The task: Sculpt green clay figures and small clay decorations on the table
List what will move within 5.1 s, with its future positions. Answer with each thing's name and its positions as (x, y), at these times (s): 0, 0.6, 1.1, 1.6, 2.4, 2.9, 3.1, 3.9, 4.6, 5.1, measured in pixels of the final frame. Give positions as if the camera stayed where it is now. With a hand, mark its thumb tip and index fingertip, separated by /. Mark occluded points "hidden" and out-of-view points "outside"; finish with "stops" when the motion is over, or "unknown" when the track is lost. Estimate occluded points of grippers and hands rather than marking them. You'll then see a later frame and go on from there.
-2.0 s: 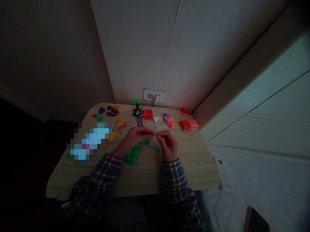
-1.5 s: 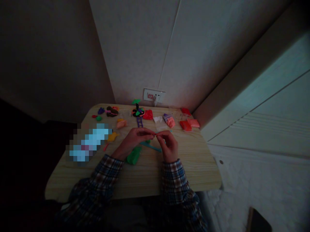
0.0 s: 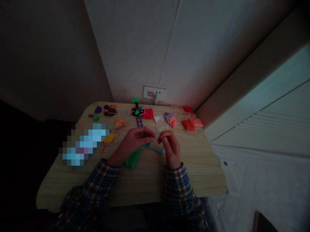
right hand: (164, 137)/(161, 140) (160, 139)/(160, 141) (159, 139)/(160, 141) (157, 139)/(159, 141) (157, 140)/(159, 141) (158, 139)/(158, 140) (157, 140)/(158, 140) (157, 139)/(158, 141) (159, 139)/(160, 141) (160, 139)/(161, 141)

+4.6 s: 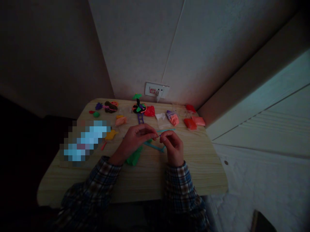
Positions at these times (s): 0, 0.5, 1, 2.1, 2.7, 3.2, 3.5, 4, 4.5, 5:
left hand: (159, 136)/(156, 135) (158, 136)/(155, 135) (158, 135)/(155, 136) (152, 129)/(155, 133) (152, 130)/(155, 133) (139, 123)/(141, 126) (133, 136)/(134, 139) (131, 138)/(133, 141) (130, 138)/(131, 141) (131, 137)/(134, 137)

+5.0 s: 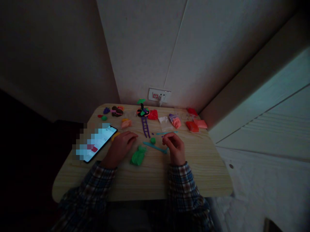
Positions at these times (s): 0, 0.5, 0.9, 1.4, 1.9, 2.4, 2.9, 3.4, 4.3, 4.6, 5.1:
tiny purple clay decoration: (163, 138) (162, 139) (162, 139) (162, 139) (162, 139) (162, 139) (162, 139) (160, 140) (149, 139) (146, 139) (144, 141)
left hand: (136, 138)/(139, 139) (138, 138)/(138, 137) (135, 137)/(139, 136) (134, 137)/(139, 132) (135, 138)/(138, 132) (136, 136)/(139, 135) (135, 135)/(136, 136) (137, 135)/(139, 137) (140, 139)/(139, 139) (140, 138)/(138, 138) (144, 141)/(140, 136)
right hand: (163, 138)/(164, 140) (163, 138)/(164, 140) (162, 138)/(164, 140) (162, 138)/(163, 140) (162, 138)/(163, 141) (162, 138)/(163, 140) (162, 138)/(163, 141) (159, 139)/(161, 142) (149, 140)/(150, 143) (146, 138)/(147, 142) (145, 140)/(146, 142)

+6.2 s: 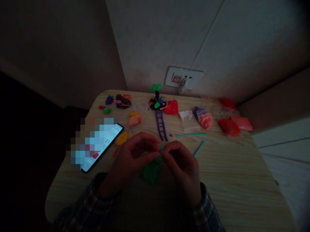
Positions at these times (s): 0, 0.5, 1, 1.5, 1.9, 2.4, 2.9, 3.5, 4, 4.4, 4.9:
tiny purple clay decoration: (161, 152) (160, 152) (160, 152) (161, 152) (166, 150) (169, 150) (169, 151) (167, 152) (161, 151) (159, 151) (157, 149)
left hand: (161, 154)/(156, 145) (161, 153)/(155, 145) (162, 154)/(157, 146) (162, 154)/(156, 145) (148, 141)/(144, 137) (148, 146)/(148, 148) (146, 139)/(146, 141) (153, 146)/(148, 148) (156, 149)/(156, 150) (158, 150)/(157, 153) (156, 149)/(154, 151)
right hand: (162, 152)/(164, 157) (161, 152)/(163, 156) (161, 153)/(163, 156) (163, 151)/(165, 155) (166, 150)/(168, 152) (170, 149)/(171, 152) (170, 150)/(172, 153) (169, 151)/(170, 154) (162, 153)/(164, 156) (160, 153)/(161, 155) (161, 153)/(162, 154)

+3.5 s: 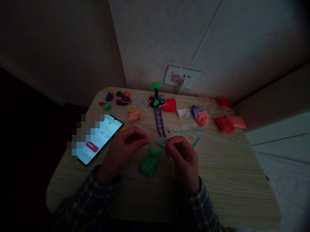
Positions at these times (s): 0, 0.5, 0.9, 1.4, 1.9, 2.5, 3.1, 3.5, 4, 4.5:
tiny purple clay decoration: (165, 146) (159, 145) (157, 145) (156, 144) (159, 144) stops
left hand: (152, 140)/(147, 142) (154, 143)/(155, 144) (156, 144)/(155, 147) (154, 143)/(153, 145) (155, 143)/(154, 142) (154, 142)/(155, 143) (157, 146)/(159, 140) (157, 145)/(159, 140) (157, 144)/(158, 140) (155, 141)/(153, 142)
right hand: (166, 144)/(168, 147) (160, 147)/(162, 149) stops

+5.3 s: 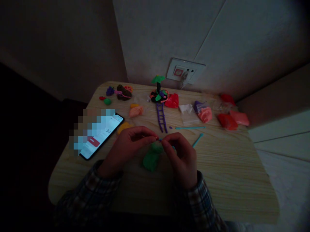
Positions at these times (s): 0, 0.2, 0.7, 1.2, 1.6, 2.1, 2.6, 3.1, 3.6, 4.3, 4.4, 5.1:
left hand: (157, 138)/(156, 140) (158, 140)/(158, 140) (158, 141)/(158, 141) (159, 141)/(158, 141) (159, 141)/(158, 141) (159, 141)/(158, 142) (159, 142)/(158, 142) (160, 141)/(157, 142) (159, 142)/(157, 142) (161, 145)/(158, 143) (160, 143)/(158, 143) (160, 142)/(157, 144)

